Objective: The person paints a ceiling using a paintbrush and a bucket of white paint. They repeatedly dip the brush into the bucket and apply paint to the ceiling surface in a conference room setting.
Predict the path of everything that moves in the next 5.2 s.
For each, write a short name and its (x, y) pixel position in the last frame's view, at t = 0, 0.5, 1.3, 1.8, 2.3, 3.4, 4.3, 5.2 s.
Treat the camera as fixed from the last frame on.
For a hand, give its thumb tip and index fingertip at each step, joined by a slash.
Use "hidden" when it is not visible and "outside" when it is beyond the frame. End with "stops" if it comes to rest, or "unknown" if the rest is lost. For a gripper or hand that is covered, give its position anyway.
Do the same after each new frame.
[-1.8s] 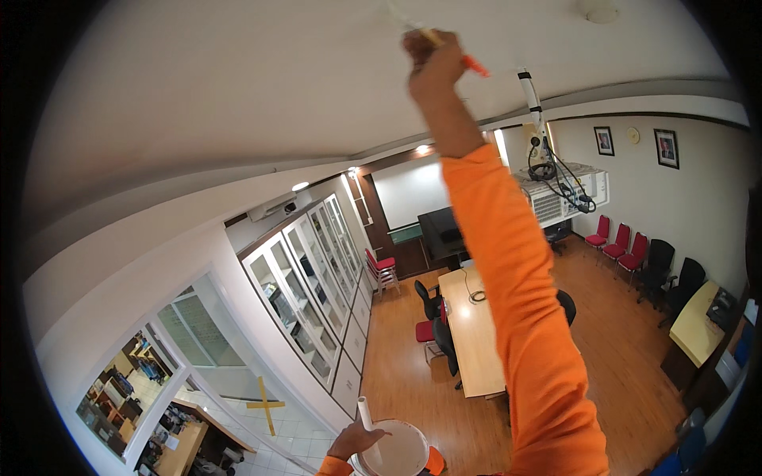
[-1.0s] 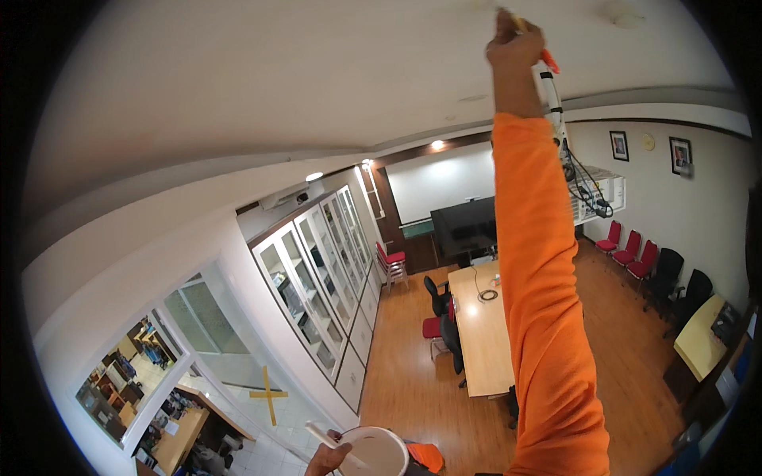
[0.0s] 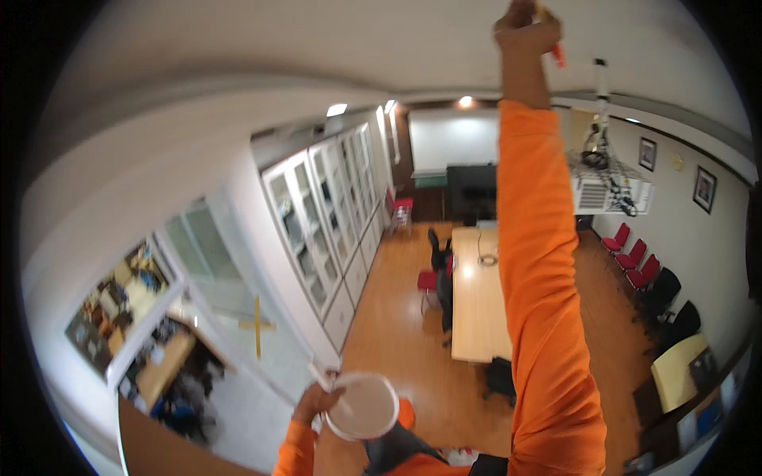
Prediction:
paintbrush with orange-tipped handle: (544, 17) (413, 328) (399, 401) (398, 411) (399, 411) (399, 411) (383, 395) (369, 417)
white pipe stirring stick: (326, 384) (336, 369) (334, 375) (329, 375) (328, 376) (327, 398) stops
left hand: (344, 388)/(340, 374) (349, 377)/(347, 373) (357, 379)/(353, 375) (354, 385)/(348, 382) (350, 382)/(345, 381) (349, 391)/(344, 383) (358, 384)/(349, 368) (356, 383)/(356, 370)
right hand: (556, 11)/(548, 3) (429, 315)/(422, 317) (393, 401)/(392, 399) (393, 413)/(393, 411) (392, 413)/(394, 410) (392, 411)/(395, 407) (375, 399)/(374, 396) (380, 419)/(371, 420)

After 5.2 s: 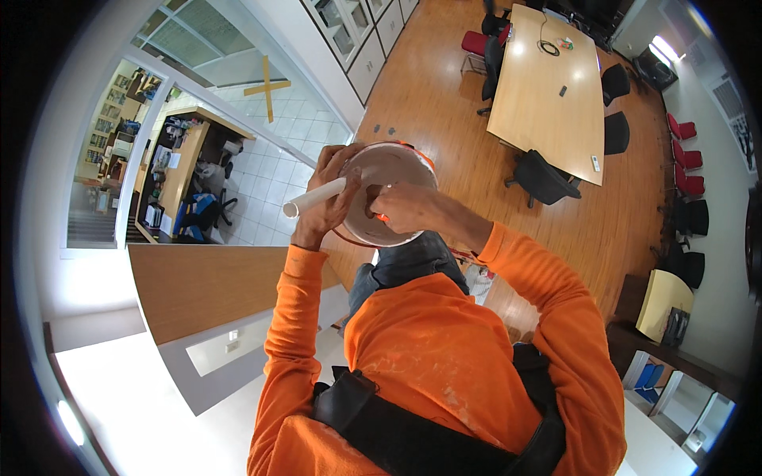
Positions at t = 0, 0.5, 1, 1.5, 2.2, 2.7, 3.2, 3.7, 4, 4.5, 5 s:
paintbrush with orange-tipped handle: (379, 212) (404, 173) (461, 140) (496, 22) hidden hidden hidden hidden hidden hidden hidden
small bucket of white paint: (387, 194) (374, 184) (370, 181) (380, 182) (381, 168) (383, 169) (394, 180) (388, 184) (392, 183) (396, 184) (373, 185)
white pipe stirring stick: (317, 196) (308, 180) (302, 167) (325, 154) (316, 158) (311, 159) (334, 150) (320, 167) (330, 161) (340, 156) (305, 176)
left hand: (360, 171)/(362, 148) (344, 165)/(344, 143) (336, 158)/(333, 145) (355, 154)/(346, 140) (346, 155)/(345, 139) (346, 158)/(342, 140) (364, 156)/(359, 136) (356, 166)/(356, 145) (363, 165)/(364, 146) (368, 160)/(374, 148) (339, 173)/(338, 153)
right hand: (393, 217)/(381, 216) (413, 170)/(404, 171) (490, 138)/(468, 134) (534, 34)/(510, 27) unknown

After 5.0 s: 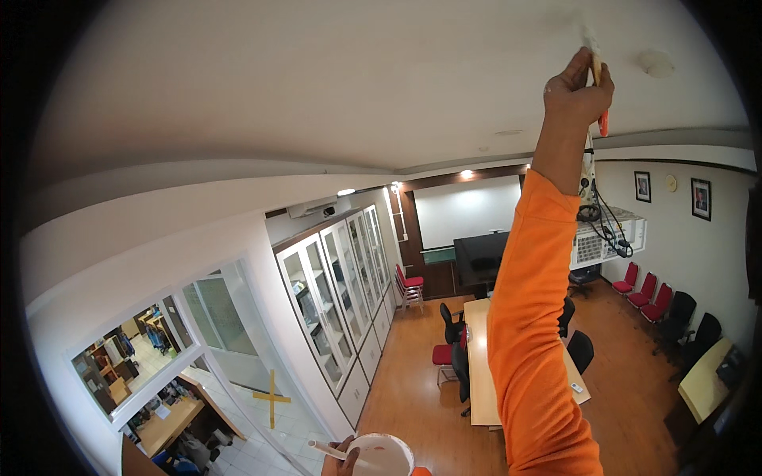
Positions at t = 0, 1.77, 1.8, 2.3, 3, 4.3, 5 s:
paintbrush with orange-tipped handle: (596, 71) (447, 79) (458, 82) (620, 79) (643, 58) (409, 464) (403, 471)
small bucket of white paint: (380, 457) (400, 459) (395, 463) (383, 454) (394, 448) (397, 462) (399, 462)
white pipe stirring stick: (332, 451) (361, 441) (356, 444) (333, 454) (348, 440) (377, 438) (376, 437)
left hand: (357, 449)/(354, 440) (382, 443)/(381, 439) (379, 443)/(378, 439) (360, 450)/(354, 438) (370, 444)/(369, 437) (390, 444)/(385, 429) (390, 445)/(385, 427)
right hand: (598, 68)/(588, 58) (486, 67)/(476, 60) (488, 63)/(478, 57) (625, 76)/(617, 64) (642, 53)/(636, 46) (408, 468)/(402, 468) outside/(401, 475)

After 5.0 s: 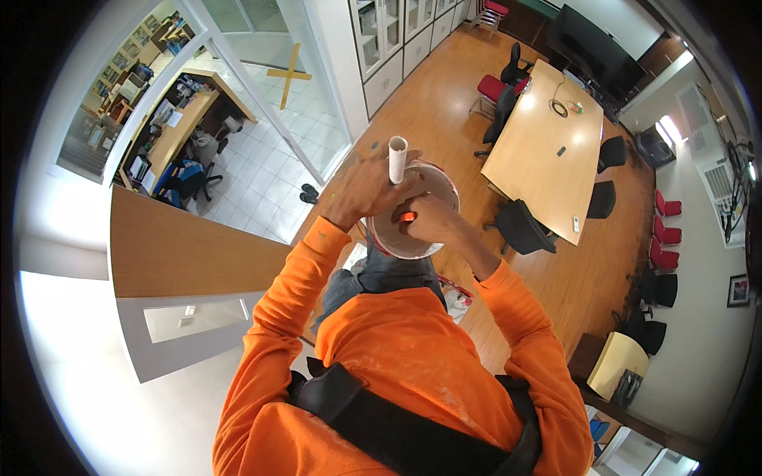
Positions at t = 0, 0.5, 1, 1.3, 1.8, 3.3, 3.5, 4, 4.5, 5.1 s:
paintbrush with orange-tipped handle: (407, 218) (437, 201) (469, 181) (584, 100) hidden hidden hidden hidden hidden hidden
small bucket of white paint: (412, 211) (404, 203) (399, 197) (392, 199) (400, 183) (376, 181) (406, 192) (395, 195) (417, 206) (407, 200)
white pipe stirring stick: (398, 161) (384, 151) (366, 142) (354, 151) (350, 150) (306, 162) (364, 142) (341, 167) (387, 160) (385, 151)
left hand: (412, 181)/(416, 150) (402, 170)/(403, 144) (388, 161)/(387, 140) (380, 166)/(379, 147) (377, 160)/(376, 143) (347, 169)/(347, 153) (396, 165)/(398, 148) (377, 180)/(377, 158) (411, 181)/(410, 155) (403, 170)/(409, 149)
right hand: (403, 226)/(402, 223) (445, 194)/(437, 190) (493, 175)/(476, 170) (607, 122)/(602, 103) unknown

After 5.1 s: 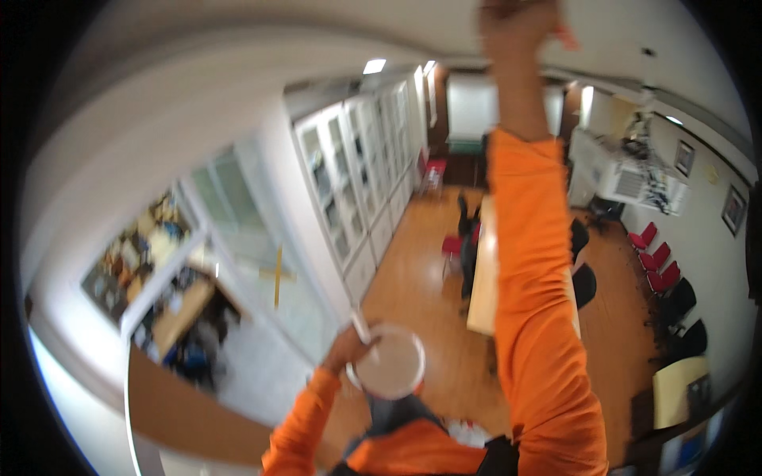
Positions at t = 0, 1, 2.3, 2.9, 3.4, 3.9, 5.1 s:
paintbrush with orange-tipped handle: (557, 26) (372, 379) (391, 354) (417, 333) (528, 154) (623, 3) outside
small bucket of white paint: (388, 362) (384, 362) (376, 360) (375, 357) (373, 355) (374, 354) (351, 358)
white pipe stirring stick: (362, 330) (356, 326) (346, 322) (342, 319) (337, 324) (331, 328) (295, 344)
left hand: (379, 340)/(380, 324) (376, 337)/(376, 324) (370, 335)/(370, 321) (362, 331)/(358, 319) (356, 333)/(354, 323) (353, 335)/(354, 326) (327, 350)/(326, 334)
right hand: outside (372, 378)/(368, 373) (395, 358)/(391, 356) (435, 326)/(424, 325) (543, 168)/(534, 150) (637, 2)/outside outside

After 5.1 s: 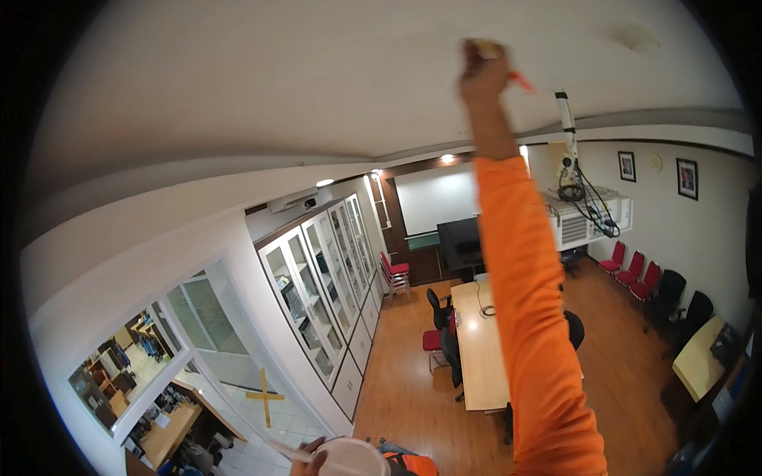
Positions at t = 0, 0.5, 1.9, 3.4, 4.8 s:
paintbrush with orange-tipped handle: (494, 59) (406, 87) (479, 60) (588, 53) (515, 56)
small bucket of white paint: (350, 459) outside (336, 462) (315, 474) outside
white pipe stirring stick: (293, 453) (270, 468) (282, 444) (266, 463) (275, 466)
left hand: (324, 455)/(321, 442) (296, 471)/(291, 461) (313, 454)/(309, 440) (298, 471)/(296, 459) (304, 475)/(300, 462)
right hand: (491, 43)/(484, 41) (416, 75)/(410, 73) (476, 45)/(472, 44) (584, 46)/(576, 41) (510, 45)/(498, 39)

